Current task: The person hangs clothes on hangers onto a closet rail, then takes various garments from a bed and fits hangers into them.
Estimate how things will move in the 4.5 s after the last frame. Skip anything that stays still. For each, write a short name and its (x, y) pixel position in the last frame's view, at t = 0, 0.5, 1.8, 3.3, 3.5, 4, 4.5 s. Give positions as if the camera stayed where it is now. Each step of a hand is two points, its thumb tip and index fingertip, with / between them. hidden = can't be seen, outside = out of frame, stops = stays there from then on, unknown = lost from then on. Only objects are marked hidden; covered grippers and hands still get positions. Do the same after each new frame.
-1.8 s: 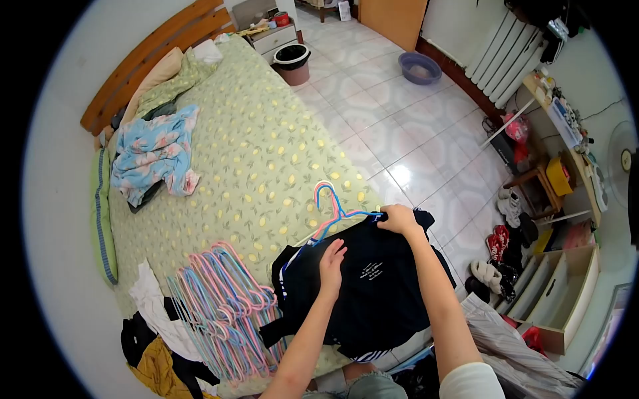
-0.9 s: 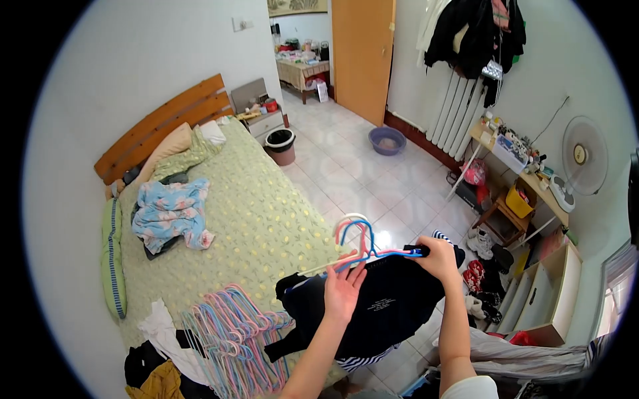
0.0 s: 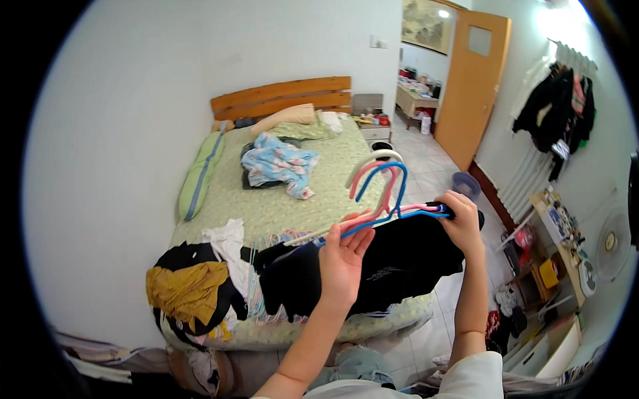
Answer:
bunch of dark shirts on hangers: (379, 261) (283, 254) (149, 394) hidden hidden hidden hidden
left hand: (333, 225)/(355, 215) (207, 224)/(227, 202) unknown
right hand: (436, 213)/(440, 203) (314, 185)/(318, 172) (79, 345)/(78, 332) unknown

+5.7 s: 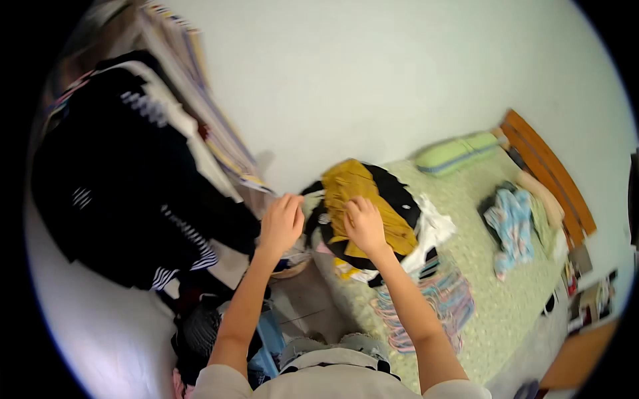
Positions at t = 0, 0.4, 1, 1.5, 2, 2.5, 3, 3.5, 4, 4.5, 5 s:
mustard yellow plaid shirt: (361, 204) (361, 204) (361, 204) (361, 204) (364, 204) (398, 217) (415, 195) (415, 190) (421, 223) (406, 203) (415, 186)
left hand: (298, 209)/(300, 202) (395, 250)/(395, 244) (373, 225)/(379, 217) (364, 219)/(368, 213) (376, 214)/(380, 206) (377, 180)/(383, 173) (384, 125)/(391, 118) (375, 113)/(383, 107) (433, 195)/(442, 192) (429, 212)/(431, 210) (433, 141)/(439, 141)
right hand: (347, 214)/(346, 207) (415, 254)/(415, 251) (390, 249)/(393, 241) (377, 235)/(381, 223) (392, 217)/(394, 212) (451, 202)/(453, 201) (478, 191)/(481, 188) (488, 207)/(488, 200) (473, 190)/(467, 189) (461, 176)/(456, 171) (411, 207)/(418, 200)

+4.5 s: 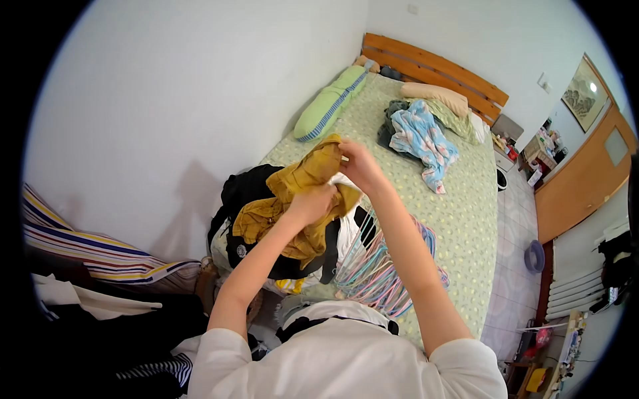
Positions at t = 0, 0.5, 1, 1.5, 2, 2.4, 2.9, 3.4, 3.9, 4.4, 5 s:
mustard yellow plaid shirt: (300, 199) (298, 174) (306, 183) (318, 200) (317, 190) (309, 193) (301, 188) (296, 203) (317, 233) (322, 235) (322, 224)
left hand: (328, 201)/(329, 196) (285, 127)/(292, 122) (255, 132)/(253, 130) (278, 136)/(273, 127) (252, 140)/(255, 138) (238, 147)/(244, 141) (229, 136)/(229, 138) (258, 160)/(253, 159) (296, 216)/(298, 213) (308, 209)/(315, 208) (296, 202)/(303, 201)
right hand: (341, 145)/(332, 142) (306, 204)/(310, 189) (341, 150)/(334, 144) (348, 172)/(354, 167) (381, 167)/(376, 158) (384, 166)/(385, 162) (368, 156)/(368, 143) (344, 154)/(340, 159) (360, 219)/(359, 217) (369, 239)/(370, 237) (364, 251)/(367, 256)

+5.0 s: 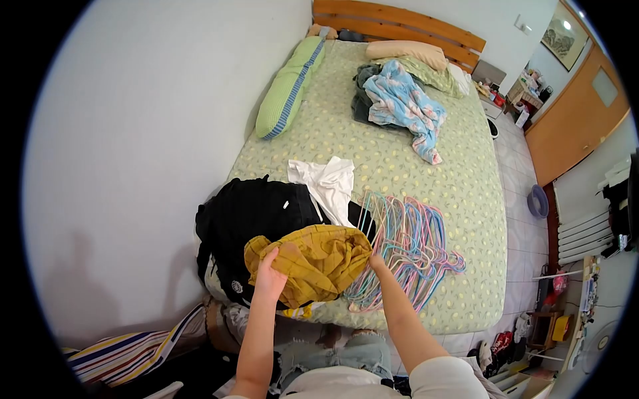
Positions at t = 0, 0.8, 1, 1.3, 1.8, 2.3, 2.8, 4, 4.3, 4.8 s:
mustard yellow plaid shirt: (315, 261) (285, 260) (281, 273) (293, 292) (308, 292) (338, 332) (378, 340) (416, 312) (406, 302) (367, 271)
pale pink plastic hanger: (372, 239) (373, 221) (375, 243) (397, 260) (427, 271) (418, 261) (431, 252) (406, 269) stops
left hand: (275, 249)/(284, 243) (232, 221)/(236, 211) (246, 207)/(249, 192) (250, 205)/(257, 193) (233, 215)/(236, 196) (378, 277)/(388, 260) (485, 331)/(477, 321) (427, 267)/(420, 246) (391, 268)/(381, 252) (375, 273)/(369, 260)
right hand: (368, 253)/(372, 257) (412, 251)/(414, 250) (421, 265)/(423, 265) (455, 279)/(456, 274) (487, 284)/(487, 279) (455, 273)/(453, 268) (452, 271)/(445, 265) (467, 264)/(477, 251) (462, 276)/(483, 268) (381, 254)/(384, 238)

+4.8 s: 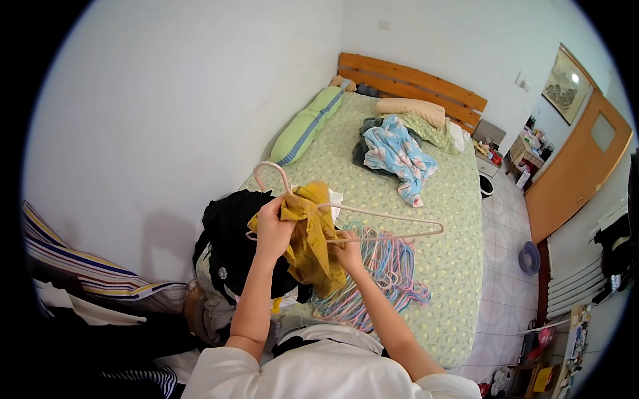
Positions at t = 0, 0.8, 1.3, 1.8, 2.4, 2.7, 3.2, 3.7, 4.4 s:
mustard yellow plaid shirt: (312, 237) (317, 222) (325, 222) (323, 230) (326, 230) (328, 230) (330, 224) (336, 219) (336, 228)
pale pink plastic hanger: (324, 214) (287, 208) (307, 218) (297, 222) (298, 223) (300, 215) (299, 209) (303, 201) (324, 209)
left hand: (300, 206)/(299, 201) (262, 211)/(254, 206) (298, 220)/(290, 211) (273, 219)/(269, 218) (287, 217)/(285, 216) (279, 215)/(282, 214) (275, 207)/(276, 207) (282, 196)/(281, 201) (314, 204)/(314, 198)
right hand: (334, 245)/(338, 233) (378, 195)/(380, 186) (357, 192)/(364, 173) (355, 202)/(354, 184) (329, 229)/(326, 201) (372, 226)/(362, 199) (404, 192)/(401, 188) (403, 187)/(396, 185) (339, 206)/(345, 204)

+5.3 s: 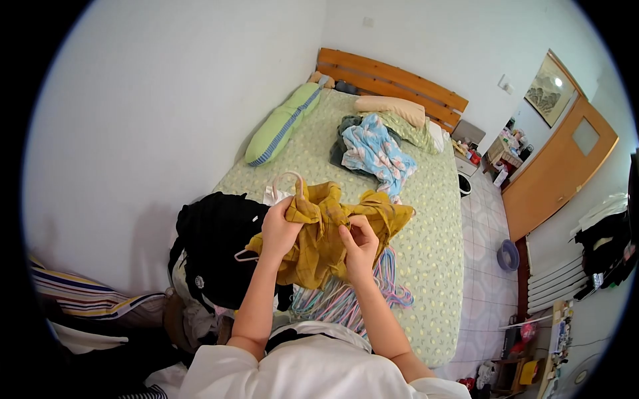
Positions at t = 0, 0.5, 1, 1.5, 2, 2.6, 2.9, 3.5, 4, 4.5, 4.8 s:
left hand: (306, 210)/(301, 207) (318, 217)/(317, 196) (331, 232)/(332, 196) (334, 231)/(331, 218) (331, 226)/(331, 214) (325, 230)/(324, 218) (324, 230)/(322, 220) (333, 228)/(332, 223) (327, 228)/(327, 225) (332, 225)/(330, 220) (330, 226)/(335, 218)
right hand: (339, 228)/(345, 222) (326, 229)/(333, 216) (332, 224)/(340, 222) (341, 229)/(343, 226) (342, 229)/(344, 224) (337, 231)/(338, 227) (334, 233)/(339, 230) (340, 230)/(345, 230) stops

